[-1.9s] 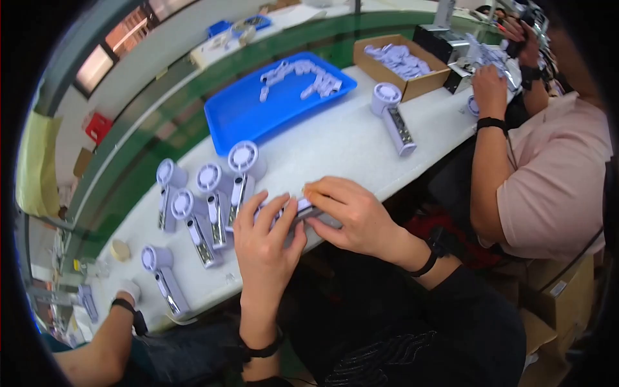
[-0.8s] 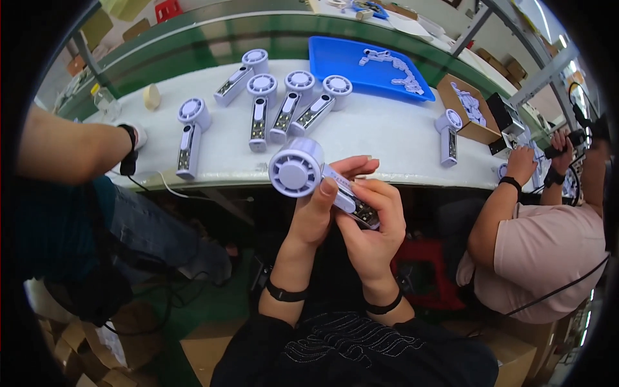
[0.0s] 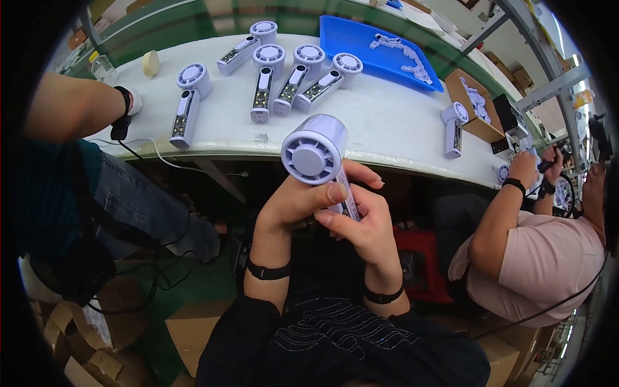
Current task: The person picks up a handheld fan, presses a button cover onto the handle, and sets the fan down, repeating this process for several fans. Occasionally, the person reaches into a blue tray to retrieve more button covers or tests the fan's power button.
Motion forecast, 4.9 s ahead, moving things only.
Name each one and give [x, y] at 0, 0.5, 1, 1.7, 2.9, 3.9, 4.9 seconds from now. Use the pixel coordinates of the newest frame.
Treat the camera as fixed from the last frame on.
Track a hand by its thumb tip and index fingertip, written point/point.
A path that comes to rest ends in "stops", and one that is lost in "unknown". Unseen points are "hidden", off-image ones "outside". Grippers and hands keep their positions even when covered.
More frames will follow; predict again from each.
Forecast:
lavender handheld fan: [324, 168] [333, 157] [315, 170] [323, 171] [385, 149] [327, 166] [207, 61]
left hand: [336, 192]/[370, 177] [334, 179]/[363, 160] [337, 200]/[355, 164] [341, 198]/[354, 186] [373, 210]/[367, 151] [330, 210]/[353, 164] [210, 63]/[184, 57]
right hand: [321, 215]/[324, 204] [325, 200]/[333, 188] [311, 215]/[321, 195] [305, 218]/[314, 198] [334, 188]/[335, 182] [313, 223]/[319, 198] [385, 30]/[382, 21]

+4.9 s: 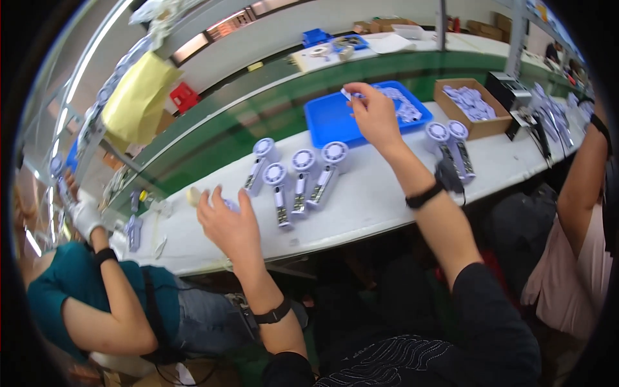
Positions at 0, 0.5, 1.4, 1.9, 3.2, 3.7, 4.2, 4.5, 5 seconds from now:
lavender handheld fan: [229, 207] [274, 217] [274, 217] hidden hidden hidden hidden hidden hidden
lavender handheld fan: [441, 145] [443, 153] [373, 197] [377, 194] [372, 193] [372, 195] stops
lavender button cover: [346, 94] [470, 196] [378, 195] [385, 188] [379, 188] [379, 190] stops
left hand: [236, 195]/[216, 195] [428, 146]/[439, 122] [372, 197]/[367, 172] [375, 197]/[375, 183] [368, 191]/[370, 181] [368, 194]/[370, 184] [376, 195]/[376, 185] [376, 199]/[378, 190] [370, 200]/[372, 189]
right hand: [352, 98]/[345, 91] [468, 205]/[470, 189] [385, 201]/[383, 189] [388, 196]/[385, 183] [390, 195]/[384, 187] [389, 195]/[384, 187] [394, 197]/[389, 190] stops

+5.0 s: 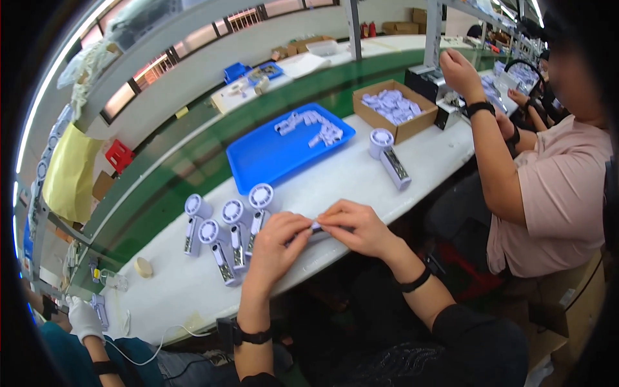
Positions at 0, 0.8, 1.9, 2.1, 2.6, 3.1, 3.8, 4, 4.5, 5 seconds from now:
lavender handheld fan: [309, 234] [316, 231] [305, 235] [302, 235] [306, 235] [310, 232] [310, 233] [306, 238] [286, 290] [323, 290]
lavender button cover: [315, 226] [318, 222] [312, 228] [310, 228] [314, 229] [316, 229] [317, 228] [317, 244] [305, 301] [305, 308]
left hand: [307, 234]/[307, 224] [310, 238]/[309, 222] [304, 244]/[304, 227] [301, 246]/[300, 227] [305, 245]/[303, 227] [307, 245]/[307, 227] [313, 245]/[295, 219] [274, 262]/[243, 253] [283, 301]/[310, 256] [341, 301]/[343, 278]
right hand: [330, 227]/[322, 221] [330, 235]/[324, 218] [326, 239]/[319, 225] [325, 240]/[318, 225] [326, 238]/[323, 220] [326, 243]/[323, 220] [328, 244]/[324, 222] [328, 259]/[333, 240] [322, 306]/[319, 296] [331, 321]/[328, 301]

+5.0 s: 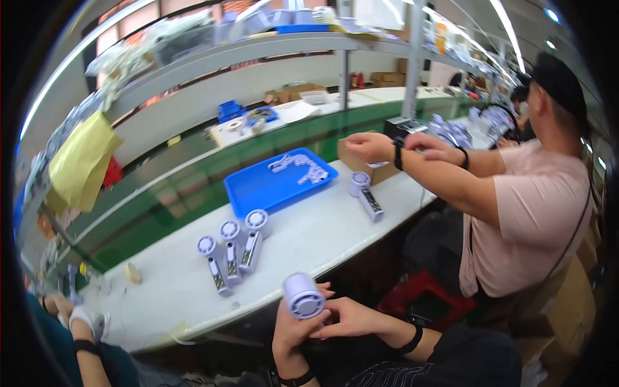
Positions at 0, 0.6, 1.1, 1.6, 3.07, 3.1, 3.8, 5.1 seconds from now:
lavender handheld fan: [307, 301] [276, 292] [270, 294] [249, 307] [287, 283] [287, 282] [266, 295] [177, 282]
lavender button cover: [290, 312] [293, 319] [287, 318] [269, 334] [299, 307] [298, 305] [285, 315] [177, 284]
left hand: [323, 307]/[325, 290] [285, 310]/[282, 282] [272, 317]/[277, 279] [245, 330]/[274, 307] [303, 327]/[304, 277] [301, 327]/[304, 277] [267, 308]/[273, 284] [307, 166]/[305, 158]
right hand: [314, 331]/[310, 314] [284, 333]/[285, 316] [286, 331]/[289, 314] [264, 349]/[271, 335] [278, 319]/[284, 310] [279, 318]/[285, 309] [297, 330]/[292, 315] [276, 184]/[275, 184]

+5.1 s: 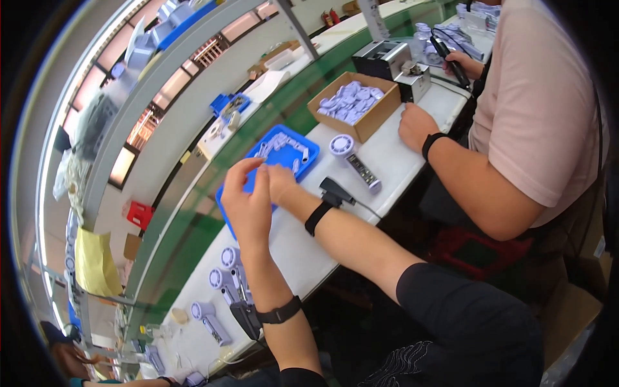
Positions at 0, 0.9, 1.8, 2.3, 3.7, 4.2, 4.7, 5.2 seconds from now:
lavender handheld fan: [354, 162] [281, 138] [303, 234] [284, 255] [301, 247] [299, 253] [302, 256] [296, 256]
lavender button cover: hidden hidden [332, 232] [311, 252] [302, 240] [301, 245] [304, 248] [299, 246]
left hand: [264, 170]/[259, 161] [268, 134]/[232, 131] [294, 233]/[278, 249] [295, 260]/[280, 253] [301, 249]/[295, 240] [301, 254]/[293, 245] [301, 260]/[297, 248] [296, 255]/[291, 248]
right hand: [263, 183]/[264, 182] [244, 162]/[239, 154] [334, 239]/[334, 227] [314, 250]/[309, 237] [316, 240]/[307, 232] [316, 242]/[307, 237] [320, 246]/[311, 240] [313, 247]/[306, 241]

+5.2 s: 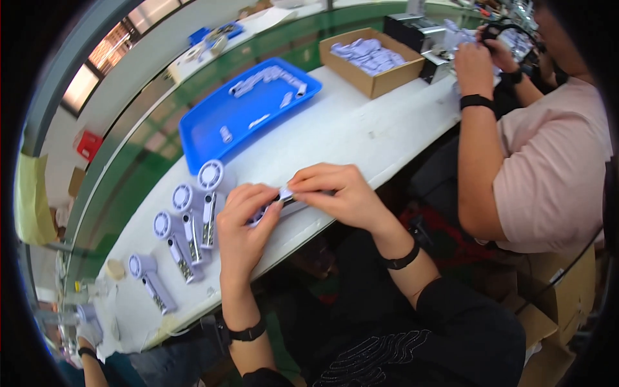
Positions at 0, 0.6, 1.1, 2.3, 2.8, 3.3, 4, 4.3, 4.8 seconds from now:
lavender handheld fan: [278, 206] [282, 206] [282, 206] [283, 205] [285, 203] [284, 204] [286, 210] [261, 271] [267, 282]
lavender button cover: [283, 194] [286, 195] [288, 197] [289, 195] [292, 195] [289, 194] [299, 209] [287, 279] hidden
left hand: [278, 205]/[273, 194] [281, 206]/[279, 196] [279, 208]/[278, 197] [281, 207]/[278, 196] [281, 213]/[280, 197] [291, 219]/[287, 197] [289, 218]/[260, 205] [270, 279]/[283, 236] [284, 300]/[278, 261]
right hand: [302, 198]/[294, 190] [304, 199]/[296, 191] [305, 200]/[297, 190] [303, 198]/[300, 191] [305, 200]/[299, 186] [305, 204]/[299, 190] [313, 228]/[312, 205] [300, 283]/[305, 281] [287, 310]/[277, 280]

